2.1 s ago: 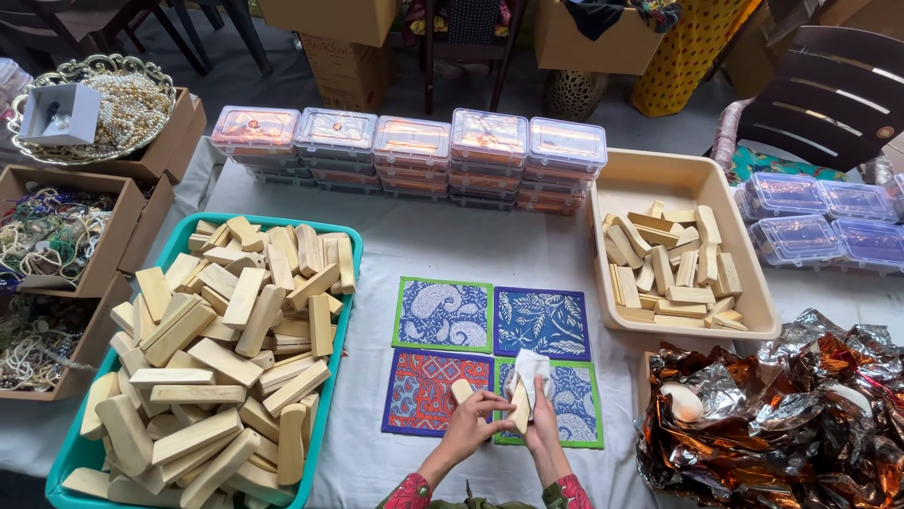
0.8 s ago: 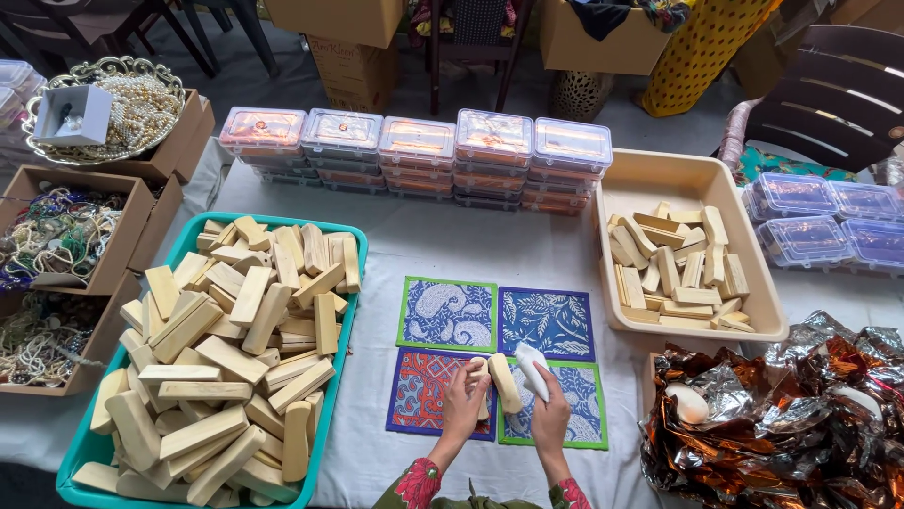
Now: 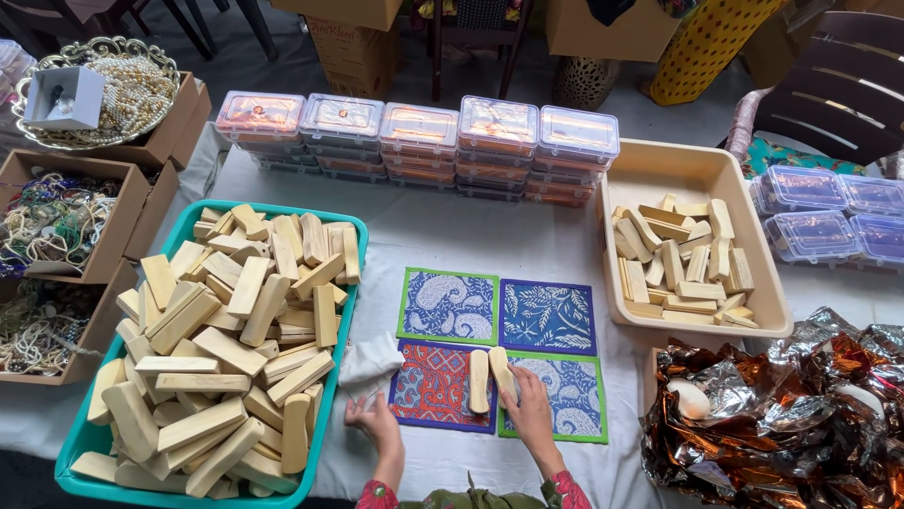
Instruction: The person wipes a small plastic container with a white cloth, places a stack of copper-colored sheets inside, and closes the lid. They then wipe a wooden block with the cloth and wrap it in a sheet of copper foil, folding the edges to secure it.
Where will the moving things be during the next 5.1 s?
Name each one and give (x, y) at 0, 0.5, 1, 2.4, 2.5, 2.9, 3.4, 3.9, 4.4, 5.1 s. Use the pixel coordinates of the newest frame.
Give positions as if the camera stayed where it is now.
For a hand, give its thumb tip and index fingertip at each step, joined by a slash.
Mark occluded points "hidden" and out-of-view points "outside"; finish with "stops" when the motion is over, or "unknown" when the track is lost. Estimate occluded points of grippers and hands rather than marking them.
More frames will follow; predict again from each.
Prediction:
pale wooden block: (479, 382) (478, 372) (485, 364) (494, 374) (490, 374) (495, 370) (496, 370) (497, 375) stops
left hand: (379, 391)/(351, 399) (491, 395)/(464, 355) (488, 377)/(475, 354) (475, 384)/(476, 354) (470, 380)/(472, 354) (472, 375)/(476, 349) (474, 373)/(476, 351) (475, 375)/(478, 354) stops
right hand: (501, 391)/(510, 364) (505, 390)/(516, 366) (504, 381)/(507, 364) (498, 381)/(504, 343) (500, 384)/(495, 351) (510, 380)/(502, 351) (514, 384)/(509, 352) (514, 383)/(510, 356) stops

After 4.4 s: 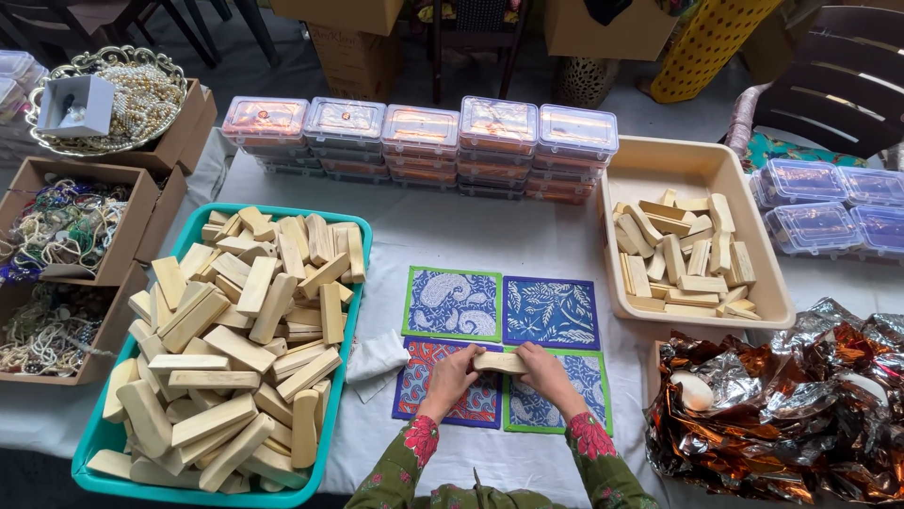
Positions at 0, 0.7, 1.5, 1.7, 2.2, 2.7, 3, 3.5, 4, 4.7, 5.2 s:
copper and silver foil sheet: hidden hidden (759, 376) (743, 391) (756, 387) (740, 327) (583, 316) (496, 368) (497, 353) (468, 344) (464, 352)
left hand: (478, 372)/(481, 349) (479, 376)/(481, 354) (482, 387)/(464, 352) (481, 381)/(463, 350) (479, 380)/(464, 352) (484, 365)/(465, 345) (565, 374)/(527, 326) (482, 362)/(467, 345) (489, 394)/(473, 368) (462, 375)/(459, 367) (472, 389)/(470, 380)
right hand: (519, 378)/(515, 352) (520, 379)/(515, 355) (712, 372)/(721, 352) (751, 427)/(755, 405) (783, 412)/(811, 406) (782, 371)/(806, 366) (599, 380)/(610, 364) (528, 394)/(525, 374) (535, 383)/(545, 362) (521, 381)/(536, 355) (511, 382)/(513, 359)

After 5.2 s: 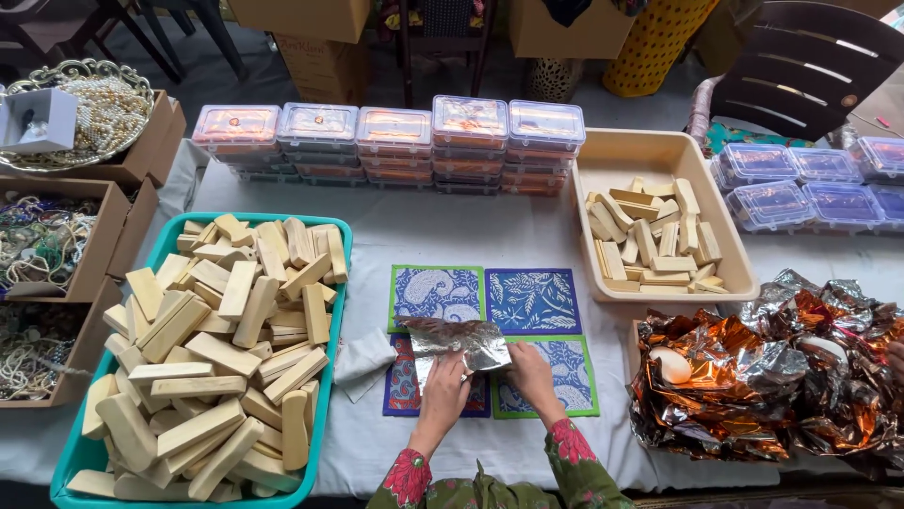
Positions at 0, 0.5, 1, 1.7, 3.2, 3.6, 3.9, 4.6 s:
pale wooden block: (512, 346) (519, 343) (502, 332) (485, 346) (487, 339) (486, 347) (486, 350) (486, 355)
pale wooden block: (509, 355) (515, 354) (500, 342) (485, 355) (490, 352) (488, 360) (487, 361) (486, 368)
copper and silver foil sheet: (458, 345) (469, 339) (473, 330) (475, 322) (478, 335) stops
left hand: (467, 380)/(465, 372) (493, 381)/(491, 364) (468, 376)/(453, 340) (479, 358)/(471, 340) (466, 378)/(452, 344) (473, 380)/(462, 335) (463, 375)/(460, 339) (462, 379)/(462, 349)
right hand: (504, 372)/(504, 350) (523, 370)/(530, 342) (509, 360)/(512, 333) (505, 368)/(494, 343) (500, 368)/(500, 338) (501, 378)/(496, 345) (505, 373)/(501, 340) (508, 381)/(506, 349)

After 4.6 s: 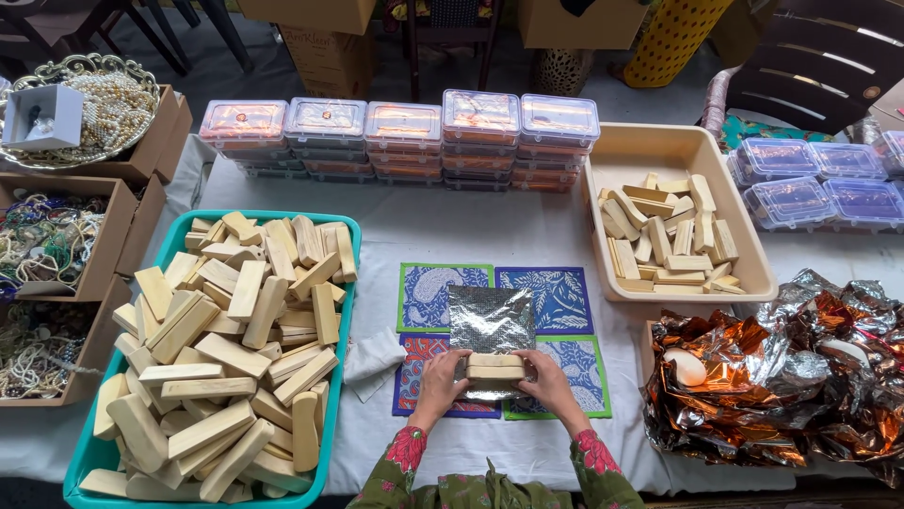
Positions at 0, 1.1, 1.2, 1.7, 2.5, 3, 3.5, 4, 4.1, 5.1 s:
left hand: (469, 381)/(469, 351) (471, 379)/(480, 362) (472, 378)/(481, 361) (477, 369)/(479, 351) (474, 350)/(472, 346) (494, 361)/(491, 348) (488, 363)/(488, 346) (489, 363)/(490, 348) (489, 363)/(490, 348) (477, 360)/(484, 330)
right hand: (515, 383)/(514, 351) (515, 383)/(506, 349) (514, 382)/(505, 347) (511, 365)/(505, 347) (508, 346)/(509, 344) (509, 345)/(509, 343) (506, 348)/(508, 345) (519, 335)/(522, 328) (514, 341)/(517, 327) (500, 356)/(493, 328)

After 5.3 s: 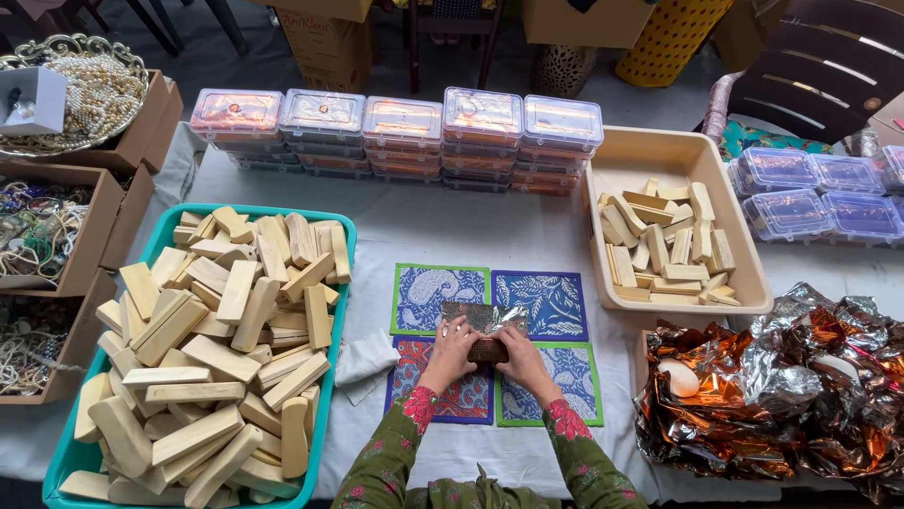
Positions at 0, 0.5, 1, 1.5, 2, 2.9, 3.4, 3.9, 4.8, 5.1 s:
copper and silver foil sheet: (484, 335) (482, 352) (481, 356) (490, 357) (489, 358) (487, 364) (493, 366) stops
left hand: (472, 365)/(480, 337) (476, 385)/(479, 357) (468, 347)/(456, 316) (476, 343)/(470, 340) (481, 357)/(478, 342) (473, 359)/(479, 351) (485, 378)/(490, 355) (476, 375)/(490, 359) stops
right hand: (496, 364)/(491, 337) (501, 379)/(493, 352) (505, 387)/(495, 358) (502, 382)/(499, 352) (504, 378)/(502, 349) (501, 366)/(500, 357) (501, 367)/(499, 360) (511, 385)/(513, 368) (506, 373)/(517, 346) (516, 377)/(520, 358)

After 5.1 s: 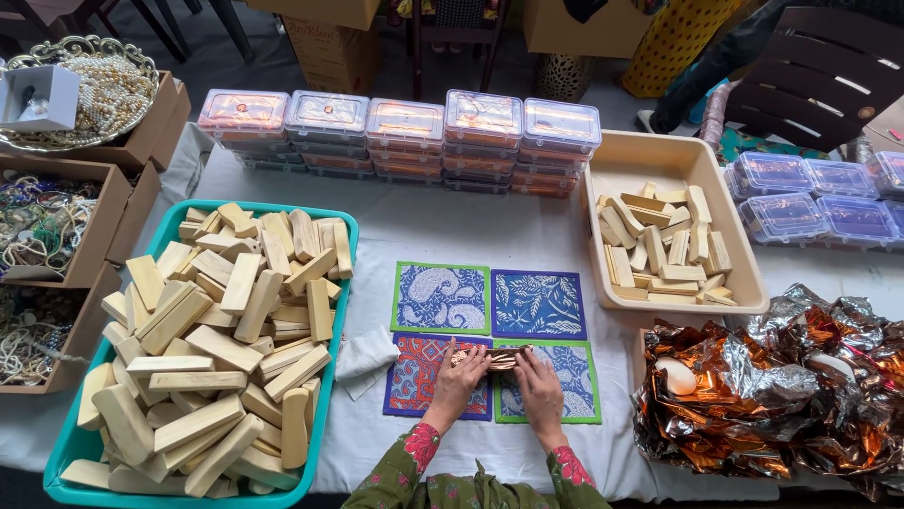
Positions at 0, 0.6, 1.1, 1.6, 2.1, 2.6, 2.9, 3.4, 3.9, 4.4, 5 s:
copper and silver foil sheet: (496, 359) (491, 354) (486, 351) (476, 348) (481, 346) (487, 355) (491, 359) (503, 359) (494, 359) (488, 362) (483, 355)
left hand: (475, 370)/(489, 354) (481, 358)/(490, 344) (479, 362)/(481, 337) (453, 343)/(433, 326) (480, 359)/(478, 320) (478, 367)/(481, 344) (476, 370)/(480, 348) (478, 374)/(481, 348) (477, 373)/(479, 349) (474, 372)/(478, 346) (473, 351)/(473, 344)
right hand: (514, 371)/(519, 352) (495, 375)/(495, 346) (499, 362)/(496, 336) (500, 357)/(498, 334) (499, 357)/(494, 333) (503, 363)/(497, 339) (501, 369)/(497, 345) (524, 334)/(534, 336) (503, 357)/(513, 324) (508, 374)/(502, 345) (504, 357)/(502, 340)

